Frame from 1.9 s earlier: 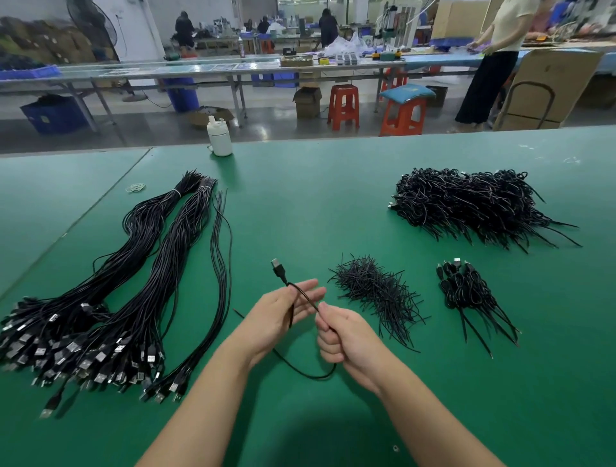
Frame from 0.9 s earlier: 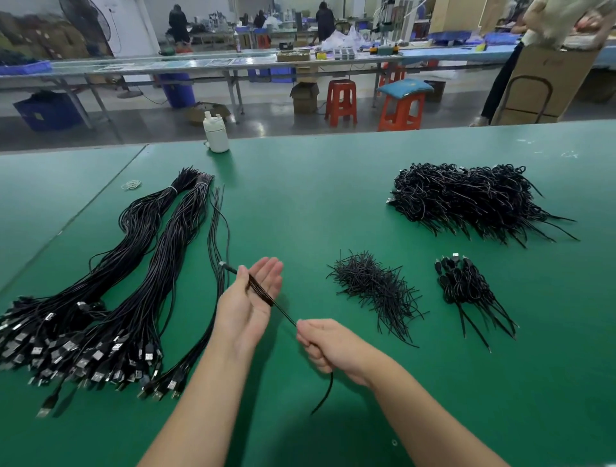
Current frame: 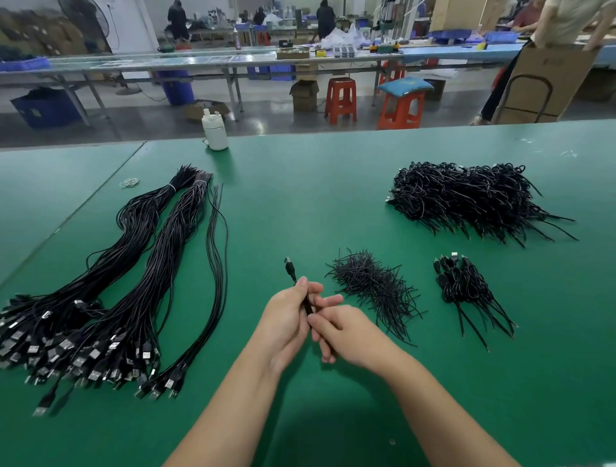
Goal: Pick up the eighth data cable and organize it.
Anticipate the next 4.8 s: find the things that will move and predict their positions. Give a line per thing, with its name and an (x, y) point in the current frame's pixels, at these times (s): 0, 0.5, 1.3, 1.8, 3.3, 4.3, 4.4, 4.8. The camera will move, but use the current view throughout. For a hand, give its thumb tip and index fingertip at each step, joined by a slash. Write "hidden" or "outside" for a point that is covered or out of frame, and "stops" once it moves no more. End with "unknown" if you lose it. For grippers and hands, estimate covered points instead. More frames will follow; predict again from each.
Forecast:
black USB data cable: (308, 306) (317, 315) (317, 321) (352, 305) (347, 306) (336, 326) stops
left hand: (304, 279)/(320, 289) (325, 287)/(340, 302) (320, 316)/(318, 324) (318, 303)/(320, 298) (338, 317)/(343, 321) (334, 316)/(331, 315) (335, 312)/(331, 319) (324, 319)/(330, 322)
right hand: (311, 315)/(318, 342) (309, 335)/(310, 308) (317, 334)/(319, 332) (351, 313)/(350, 326) (349, 314)/(344, 324) (336, 330)/(338, 341) (336, 330)/(337, 342) (330, 330)/(338, 342)

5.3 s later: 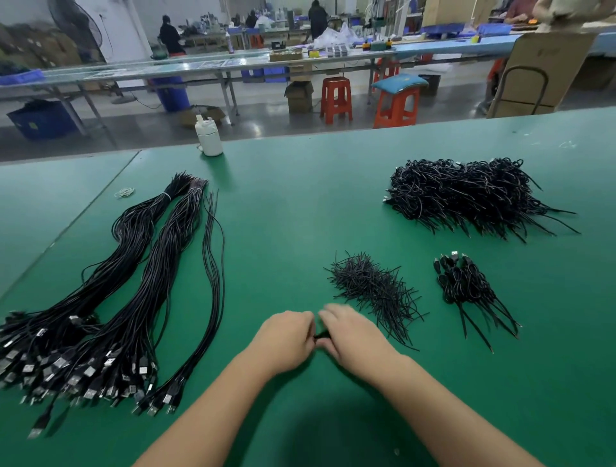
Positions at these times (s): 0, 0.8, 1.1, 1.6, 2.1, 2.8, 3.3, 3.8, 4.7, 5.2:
black USB data cable: (321, 336) (313, 300) (325, 313) (316, 303) (316, 309) (327, 325) (322, 303) (332, 318) (467, 271) (463, 279)
black twist tie: hidden (312, 303) (318, 302) (313, 301) (312, 304) (317, 305) (320, 306) (328, 312) hidden hidden
left hand: (312, 334)/(309, 334) (308, 305)/(305, 308) (314, 303)/(313, 308) (306, 299)/(304, 304) (305, 301)/(305, 307) (302, 317)/(314, 311) (317, 302)/(316, 309) (315, 310)/(320, 313) (279, 326)/(280, 320) (277, 332)/(280, 324)
right hand: (320, 337)/(324, 319) (315, 288)/(315, 299) (321, 290)/(317, 289) (318, 300)/(309, 306) (324, 304)/(311, 295) (318, 298)/(311, 326) (323, 301)/(328, 317) (330, 303)/(336, 330) (463, 272)/(483, 287) (347, 304)/(348, 296)

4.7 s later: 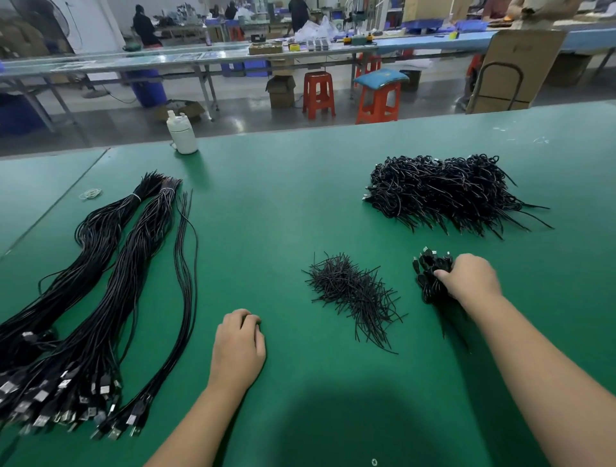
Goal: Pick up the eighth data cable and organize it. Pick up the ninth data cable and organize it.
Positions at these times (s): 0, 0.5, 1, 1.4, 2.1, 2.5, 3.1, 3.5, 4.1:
black USB data cable: hidden hidden (184, 287) (173, 295) (199, 304) (232, 306) (227, 323) (235, 319) (235, 332)
small bunch of black USB cables: (190, 299) (190, 299) (172, 300) (160, 301) (155, 304) stops
left hand: (254, 334)/(256, 327) (252, 340)/(255, 331) (195, 329)/(184, 325) (174, 330)/(163, 333) (194, 325)/(197, 316) (240, 330)/(252, 318) (262, 324)/(259, 330) (285, 316)/(286, 318) (277, 304)/(303, 299)
right hand: (441, 271)/(461, 286) (323, 310)/(325, 300) (308, 336)/(310, 325) (310, 335)/(310, 326) (311, 336)/(310, 329) (311, 336)/(311, 330) (302, 340)/(298, 333) (284, 339)/(274, 328) (283, 326)/(278, 345)

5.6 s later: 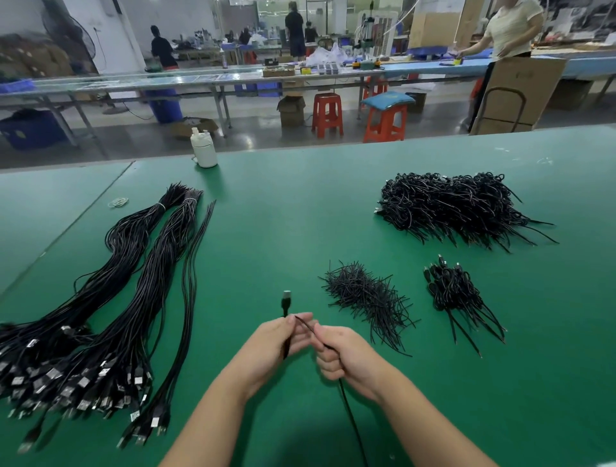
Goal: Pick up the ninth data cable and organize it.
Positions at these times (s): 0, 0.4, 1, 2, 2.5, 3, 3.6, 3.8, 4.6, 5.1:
black USB data cable: (300, 324) (293, 336) (292, 330) (310, 340) (312, 331) (307, 331) (367, 317) (373, 317) (348, 323) (347, 321)
black twist tie: hidden hidden hidden hidden hidden hidden hidden (354, 306) (336, 324) (346, 329)
left hand: (293, 317)/(310, 321) (295, 314)/(311, 334) (287, 302)/(304, 310) (320, 320)/(334, 343) (308, 313)/(319, 336) (318, 329)/(307, 337) (332, 311)/(337, 311) (359, 304)/(352, 307) (338, 328)/(341, 330) (338, 333)/(337, 338)
right hand: (314, 324)/(322, 346) (317, 323)/(325, 344) (304, 344)/(301, 361) (302, 357)/(298, 349) (302, 342)/(300, 325) (315, 341)/(310, 345) (363, 326)/(359, 341) (368, 325)/(363, 334) (348, 334)/(347, 346) (347, 330)/(352, 347)

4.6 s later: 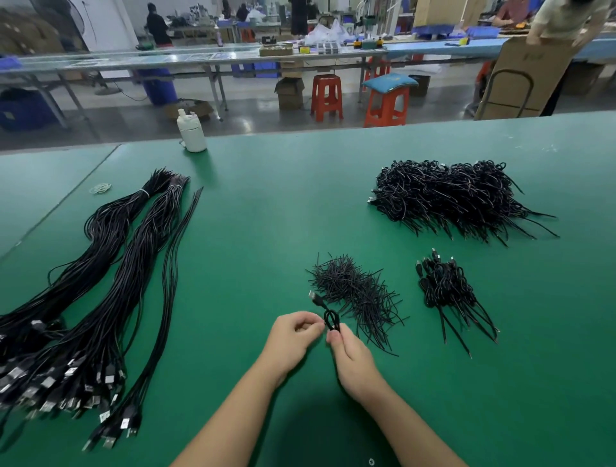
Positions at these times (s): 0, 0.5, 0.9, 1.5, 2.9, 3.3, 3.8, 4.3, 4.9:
black USB data cable: (332, 321) (330, 320) (329, 334) (309, 351) (294, 337) (297, 343) (295, 328) (303, 344) (295, 331)
black twist tie: (320, 323) (329, 329) (334, 325) hidden (293, 334) (294, 329) (292, 329) (302, 330) (293, 329)
left hand: (321, 326)/(324, 328) (320, 333)/(319, 338) (324, 321)/(328, 327) (313, 332)/(304, 344) (285, 332)/(286, 338) (286, 320)/(286, 326) (284, 324)/(283, 330) (295, 332)/(296, 337) (287, 327)/(285, 331)
right hand: (331, 332)/(330, 346) (331, 328)/(335, 346) (332, 331)/(333, 349) (311, 353)/(317, 360) (299, 334)/(290, 334) (302, 322)/(294, 325) (296, 334)/(289, 315) (305, 321)/(293, 337) (307, 336)/(298, 306)

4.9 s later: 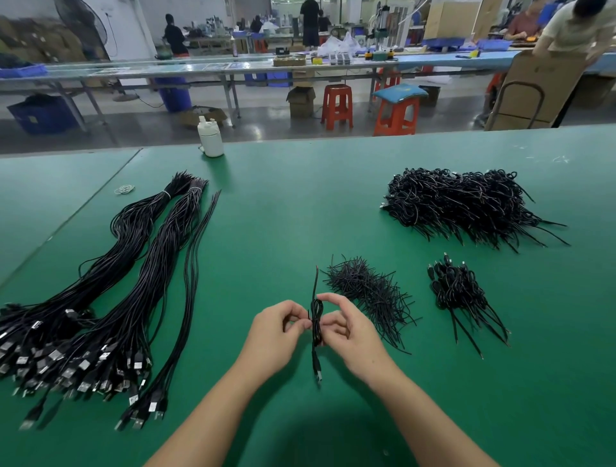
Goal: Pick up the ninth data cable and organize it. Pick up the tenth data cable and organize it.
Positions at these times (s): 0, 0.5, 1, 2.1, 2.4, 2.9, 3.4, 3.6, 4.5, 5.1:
black USB data cable: (317, 323) (316, 329) (316, 319) (437, 277) (435, 289) stops
small bunch of black USB cables: (190, 292) (190, 292) (190, 292) (190, 292) (190, 292) (191, 288) (204, 283) (222, 271) stops
left hand: (307, 321)/(305, 324) (306, 325)/(306, 329) (300, 312)/(304, 315) (267, 330)/(265, 312) (261, 333)/(261, 321) (224, 318)/(218, 306) (195, 307)/(201, 307) (227, 288)/(222, 286) (208, 294)/(216, 296) (220, 299)/(230, 298)
right hand: (326, 330)/(317, 301) (321, 327)/(311, 306) (318, 312)/(311, 320) (430, 291)/(443, 291) (380, 277)/(386, 284) (331, 328)/(330, 324) (331, 327)/(329, 323) (331, 328)/(331, 325) stops

